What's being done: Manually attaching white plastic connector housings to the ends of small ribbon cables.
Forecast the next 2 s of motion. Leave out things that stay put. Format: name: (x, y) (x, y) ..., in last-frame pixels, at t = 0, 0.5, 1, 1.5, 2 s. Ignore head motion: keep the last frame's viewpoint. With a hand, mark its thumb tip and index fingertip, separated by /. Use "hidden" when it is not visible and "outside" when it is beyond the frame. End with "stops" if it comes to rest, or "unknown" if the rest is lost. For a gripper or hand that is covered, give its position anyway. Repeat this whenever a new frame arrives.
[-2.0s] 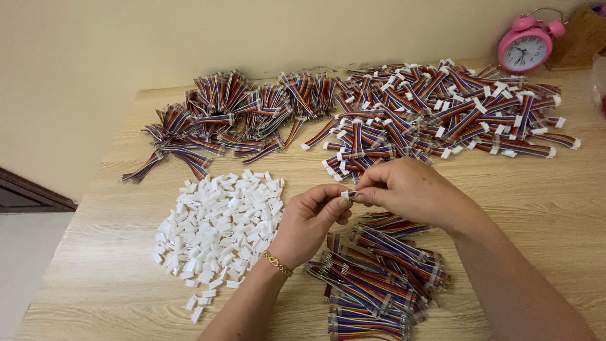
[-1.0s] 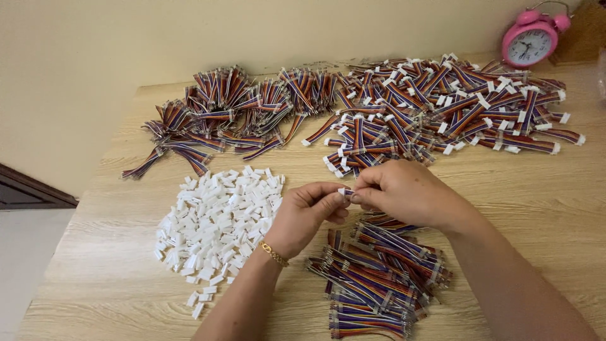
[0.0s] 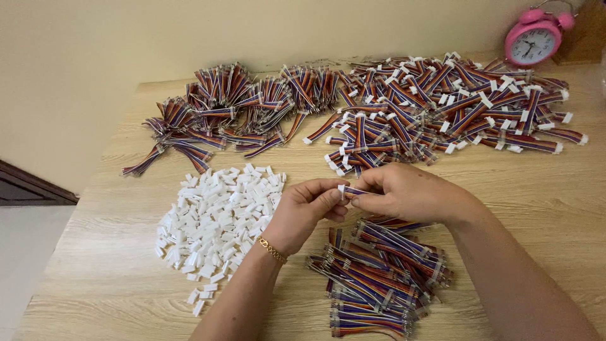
left hand: (335, 191)/(343, 182) (342, 195)/(346, 184) (343, 193)/(347, 182) (340, 194)/(345, 182) (344, 199)/(348, 193)

